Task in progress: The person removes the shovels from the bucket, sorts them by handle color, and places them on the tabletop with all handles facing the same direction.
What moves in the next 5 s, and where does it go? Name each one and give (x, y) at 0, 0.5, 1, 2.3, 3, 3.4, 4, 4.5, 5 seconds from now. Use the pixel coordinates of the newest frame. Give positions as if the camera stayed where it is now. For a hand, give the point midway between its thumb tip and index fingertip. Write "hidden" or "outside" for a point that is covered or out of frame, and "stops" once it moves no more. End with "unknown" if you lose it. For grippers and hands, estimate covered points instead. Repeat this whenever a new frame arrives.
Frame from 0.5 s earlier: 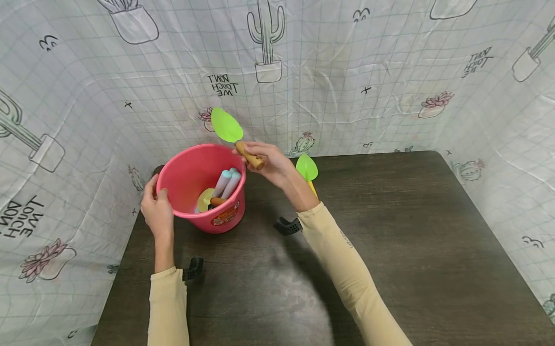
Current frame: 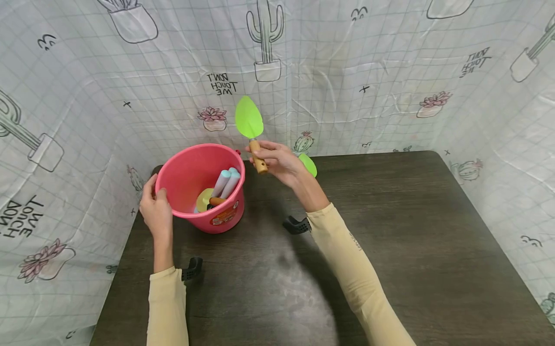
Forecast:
bright green trowel with wooden handle: (252, 136) (261, 142) (271, 144) (294, 144) (310, 151) (317, 152) (329, 156) (334, 161) (336, 165)
right hand: (261, 147) (271, 150) (280, 154) (305, 153) (320, 159) (327, 160) (339, 163) (344, 167) (345, 170)

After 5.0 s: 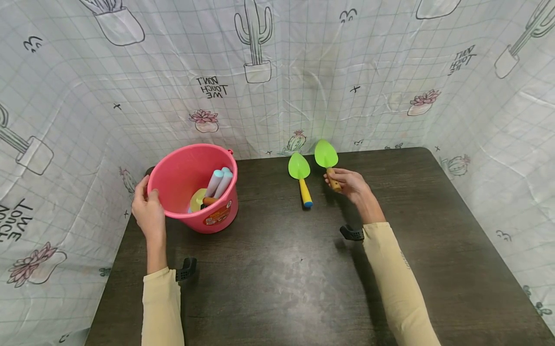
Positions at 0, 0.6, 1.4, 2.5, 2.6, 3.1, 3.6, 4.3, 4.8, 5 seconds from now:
bright green trowel with wooden handle: (329, 166) (328, 171) (327, 176) stops
right hand: (338, 171) (338, 176) (336, 179) (340, 181) (340, 180) (340, 181) (342, 180) (345, 163) (327, 153) (314, 150)

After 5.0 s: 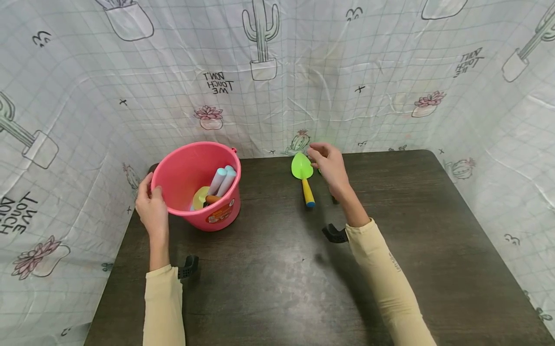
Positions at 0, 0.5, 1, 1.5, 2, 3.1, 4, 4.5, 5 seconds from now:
right hand: (318, 148) (280, 145) (242, 156) (221, 166) (212, 179) (217, 201) stops

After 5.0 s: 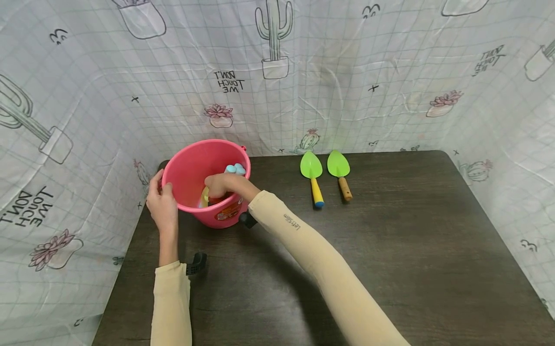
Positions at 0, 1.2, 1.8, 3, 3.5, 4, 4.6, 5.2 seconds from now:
pale green trowel with wooden handle: hidden (211, 202) (213, 200) (211, 179) (213, 167) (224, 146) (259, 132) (296, 126)

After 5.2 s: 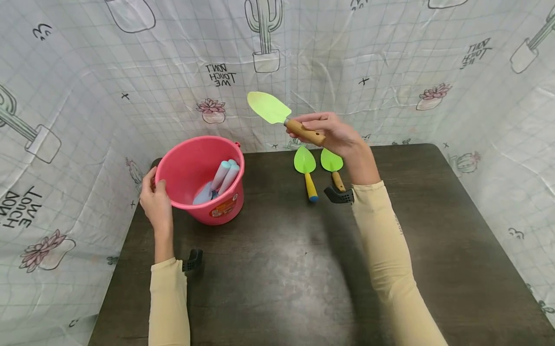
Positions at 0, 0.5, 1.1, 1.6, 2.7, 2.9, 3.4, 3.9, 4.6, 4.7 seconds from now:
pale green trowel with wooden handle: (286, 119) (313, 116) (336, 121) (350, 131) (368, 146) (369, 148) (370, 156) (370, 162) stops
right hand: (305, 124) (332, 124) (354, 132) (365, 141) (380, 152) (381, 154) (382, 160) (381, 167) stops

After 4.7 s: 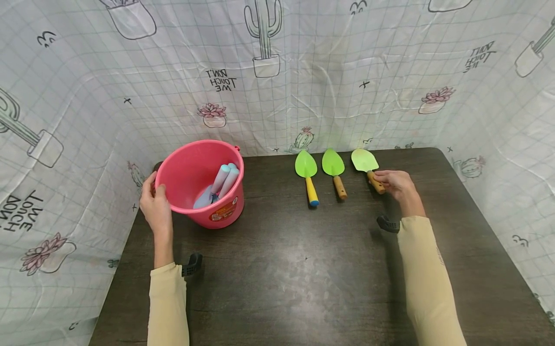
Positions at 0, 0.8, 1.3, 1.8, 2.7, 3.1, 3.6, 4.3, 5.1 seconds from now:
right hand: (380, 174) (381, 177) (381, 178) (385, 168) (359, 133) (319, 128) (257, 144) (219, 158) (216, 172)

